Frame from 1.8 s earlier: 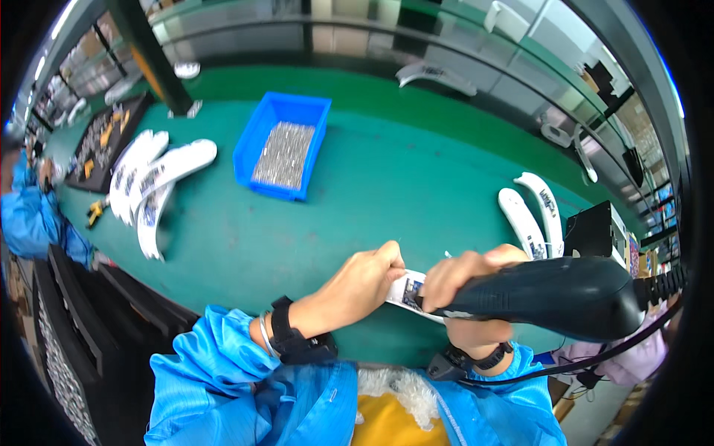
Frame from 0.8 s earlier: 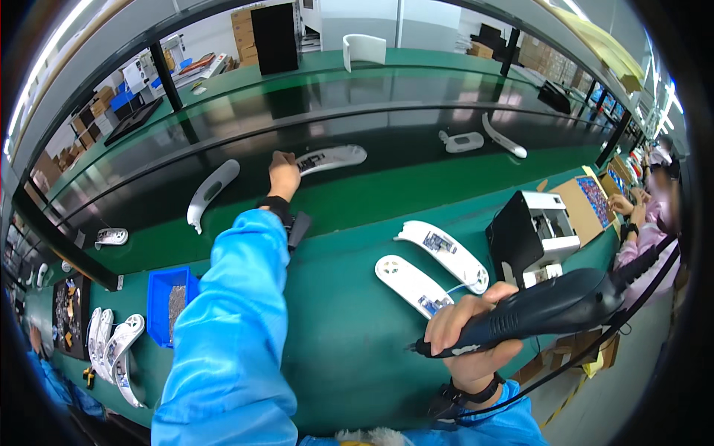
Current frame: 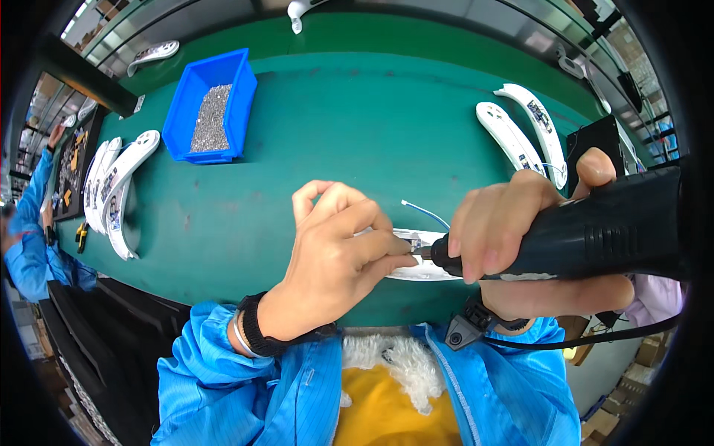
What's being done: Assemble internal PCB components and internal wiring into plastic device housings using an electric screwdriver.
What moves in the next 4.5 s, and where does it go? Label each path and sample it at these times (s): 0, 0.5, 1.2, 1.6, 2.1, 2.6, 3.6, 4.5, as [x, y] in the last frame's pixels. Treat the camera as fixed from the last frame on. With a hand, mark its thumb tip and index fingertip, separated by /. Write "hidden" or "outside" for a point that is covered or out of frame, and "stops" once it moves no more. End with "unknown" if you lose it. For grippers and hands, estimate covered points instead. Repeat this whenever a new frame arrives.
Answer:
black electric screwdriver: [569, 236] [551, 246] [543, 214] [535, 201] [530, 210] [484, 252] [448, 232] [635, 233]
white curved housing with PCB: [411, 255] [416, 260] [389, 248] [389, 248] [396, 254] [385, 251] [373, 253] [444, 82]
left hand: [395, 258]/[392, 249] [398, 264]/[403, 250] [202, 120]/[201, 115] [202, 117]/[200, 114] [387, 264]/[388, 252] [370, 268]/[375, 257] [368, 225]/[359, 213] [396, 57]/[388, 61]
right hand: [633, 307]/[583, 117] [623, 312]/[583, 133] [605, 276]/[543, 124] [586, 262]/[518, 119] [593, 281]/[522, 121] [578, 351]/[513, 89] [547, 342]/[439, 93] [651, 301]/[646, 160]

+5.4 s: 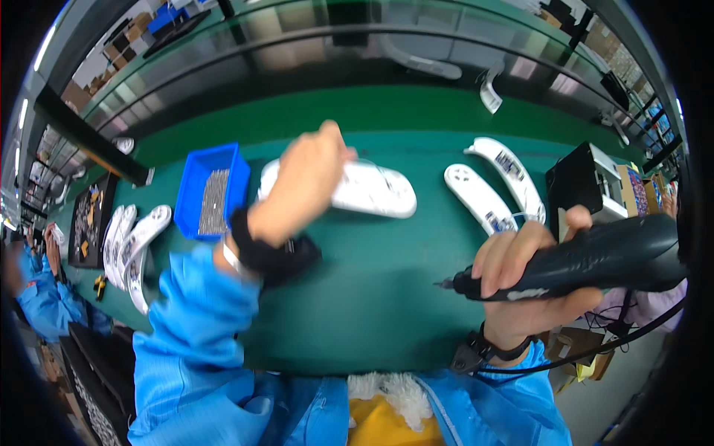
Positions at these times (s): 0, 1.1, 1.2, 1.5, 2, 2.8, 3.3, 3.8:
black electric screwdriver: [575, 263] [409, 261] [412, 258] [400, 242] [380, 231] [344, 224] [285, 262] [309, 263]
white curved housing with PCB: [348, 186] [324, 294] [324, 294] [324, 294] [324, 294] [333, 287] [324, 280] [322, 285]
left hand: [348, 149]/[334, 148] [267, 222]/[258, 209] [239, 198]/[231, 184] [218, 210]/[218, 205] [213, 209]/[209, 206] [327, 294]/[325, 289] [323, 291]/[315, 285] [306, 288]/[302, 280]
right hand: [602, 306]/[571, 187] [486, 327]/[402, 169] [486, 319]/[399, 168] [464, 284]/[380, 166] [431, 271]/[355, 175] [375, 236]/[318, 152] [341, 368]/[248, 173] [356, 332]/[283, 177]

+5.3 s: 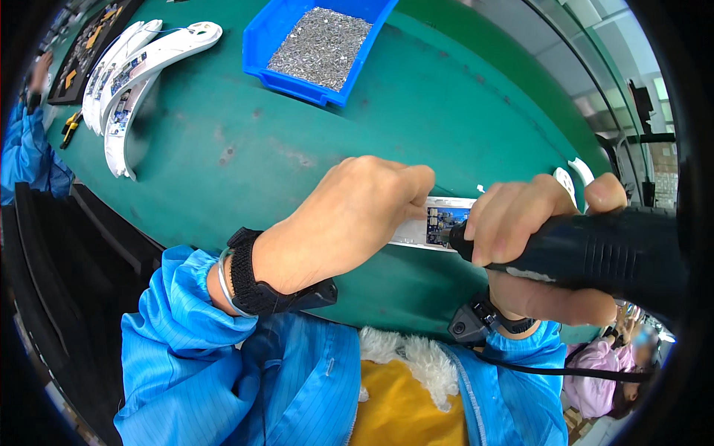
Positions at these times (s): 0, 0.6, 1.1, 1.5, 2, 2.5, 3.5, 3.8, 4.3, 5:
black electric screwdriver: [580, 252] [658, 302] [654, 278] [651, 263] [623, 326] [610, 322] [599, 287] [597, 283] [598, 281] [601, 305]
white curved housing with PCB: [440, 224] [456, 170] [623, 182] stops
white curved housing with PCB: outside outside outside outside [514, 296] [493, 289] [486, 274] stops
left hand: [409, 206]/[406, 198] [468, 141]/[455, 137] outside outside [491, 237]/[480, 225] [469, 283]/[474, 281] [299, 49]/[294, 44] [303, 31]/[294, 29] [398, 118]/[399, 107] [454, 275]/[463, 266]
right hand: [599, 351]/[600, 148] [632, 367]/[666, 221] [645, 315]/[649, 233] [644, 298]/[641, 219] [628, 370]/[655, 271] [617, 374]/[650, 267] [616, 340]/[627, 231] [613, 335]/[623, 225] [606, 339]/[613, 224] [623, 374]/[658, 243]

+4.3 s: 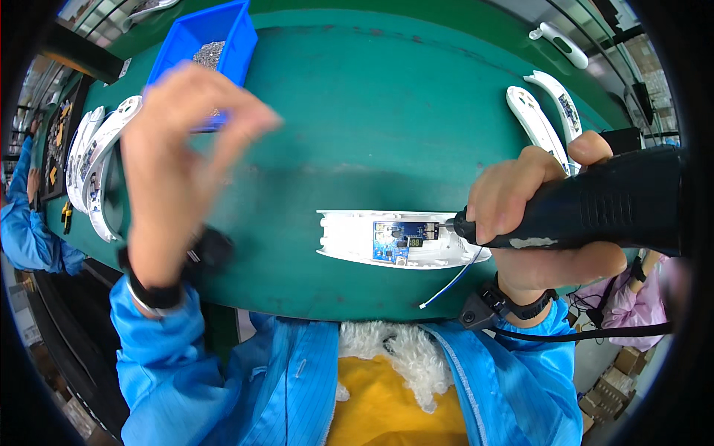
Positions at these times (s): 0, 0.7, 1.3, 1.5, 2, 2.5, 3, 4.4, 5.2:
black electric screwdriver: [586, 207] [594, 249] [549, 274] [539, 275] [520, 276] [619, 275] hidden [672, 207] [622, 231]
white curved housing with PCB: [404, 240] [413, 243] [394, 248] [383, 248] [372, 247] [400, 218] outside stops
white curved housing with PCB: [152, 7] [152, 7] [152, 7] [152, 7] [152, 7] [152, 7] [152, 7] outside [406, 228]
left hand: [248, 118]/[242, 109] [399, 250]/[402, 237] [378, 249]/[382, 241] [367, 242]/[366, 232] [361, 216]/[351, 209] [383, 173]/[370, 176] [474, 29]/[464, 17] [365, 2]/outside [207, 73]/[207, 64]

